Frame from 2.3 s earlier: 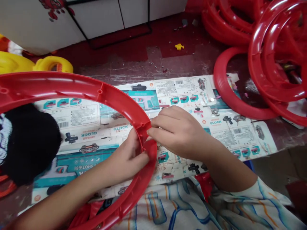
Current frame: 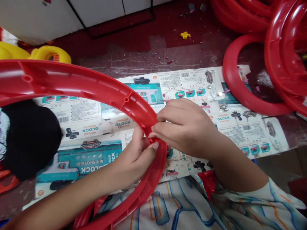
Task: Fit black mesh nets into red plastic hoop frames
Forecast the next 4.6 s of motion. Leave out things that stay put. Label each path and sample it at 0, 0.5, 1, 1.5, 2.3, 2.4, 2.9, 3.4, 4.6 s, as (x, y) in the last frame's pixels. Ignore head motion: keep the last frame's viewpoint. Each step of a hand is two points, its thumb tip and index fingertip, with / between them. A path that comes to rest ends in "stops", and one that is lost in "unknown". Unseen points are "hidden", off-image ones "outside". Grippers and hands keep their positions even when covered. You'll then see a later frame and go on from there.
large red plastic hoop frame: (101, 88) (96, 88) (87, 84) (85, 87) (98, 87) (101, 88) (103, 90) (101, 95) (105, 96)
left hand: (158, 140)/(160, 129) (156, 136)/(152, 131) (151, 134)/(143, 119) (155, 142)/(150, 124) (153, 163)/(159, 140) (151, 164)/(159, 139) (158, 160)/(165, 139) (152, 148)/(153, 135) (155, 142)/(152, 130)

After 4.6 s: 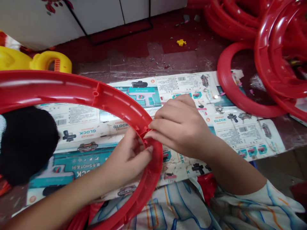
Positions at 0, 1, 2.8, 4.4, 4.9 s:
large red plastic hoop frame: (103, 97) (87, 93) (99, 102) (100, 98) (109, 101)
left hand: (152, 143)/(149, 131) (156, 166)/(158, 147) unknown
right hand: (150, 124)/(154, 128) (148, 132)/(149, 138) (147, 141)/(161, 152) (147, 130)/(155, 142) (150, 129)/(157, 143)

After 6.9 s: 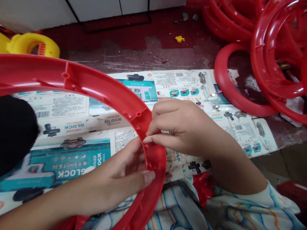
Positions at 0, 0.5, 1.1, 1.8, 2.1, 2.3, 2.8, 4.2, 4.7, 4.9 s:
large red plastic hoop frame: (96, 84) (100, 90) (103, 88) (95, 88) (94, 85) (96, 85) (96, 86) (103, 88) (107, 86) (106, 87)
left hand: (159, 167)/(163, 142) (153, 151)/(154, 134) (156, 162)/(160, 134) (156, 166)/(155, 139) (157, 172)/(163, 143) (157, 158)/(161, 140) (151, 161)/(152, 141) (159, 168)/(160, 143) (159, 172)/(162, 146) (159, 168)/(161, 141)
right hand: (145, 133)/(149, 139) (143, 131)/(148, 136) (146, 129)/(153, 135) (144, 131)/(151, 132) (145, 129)/(154, 132) (145, 129)/(155, 132) (144, 123)/(151, 129) (151, 127)/(161, 137) (152, 126)/(163, 134) (151, 124)/(160, 133)

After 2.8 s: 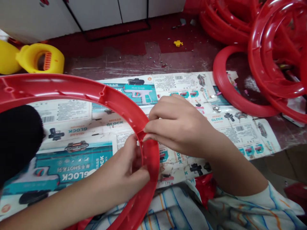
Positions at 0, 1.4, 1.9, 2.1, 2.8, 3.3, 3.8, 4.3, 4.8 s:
large red plastic hoop frame: (98, 93) (105, 94) (109, 92) (108, 93) outside hidden (81, 73) (78, 88) (75, 87)
left hand: (152, 164)/(152, 144) (160, 171)/(160, 146) (160, 174)/(162, 148) (159, 170)/(161, 143) (141, 128)/(135, 107) (120, 117)/(124, 96) (124, 196)/(121, 184) (124, 178)/(132, 167) (121, 187)/(127, 175)
right hand: (144, 126)/(151, 131) (151, 130)/(161, 139) (152, 129)/(163, 137) (151, 127)/(159, 135) (114, 190)/(112, 184) (127, 199)/(133, 187) (147, 156)/(146, 154) (144, 158)/(146, 158) (151, 157)/(148, 156)

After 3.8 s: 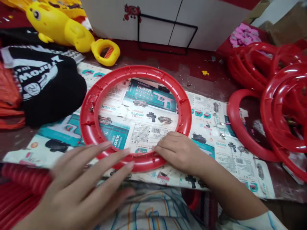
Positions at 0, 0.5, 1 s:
large red plastic hoop frame: (137, 72) (127, 80) (126, 79)
left hand: (125, 177)/(131, 164) (127, 163)/(139, 156) (123, 170)/(133, 160)

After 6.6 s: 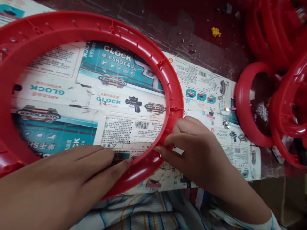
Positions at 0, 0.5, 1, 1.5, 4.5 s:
right hand: (158, 143)/(168, 153) (159, 141)/(172, 154) (165, 145)/(159, 153) (161, 139)/(158, 149) (160, 141)/(159, 153)

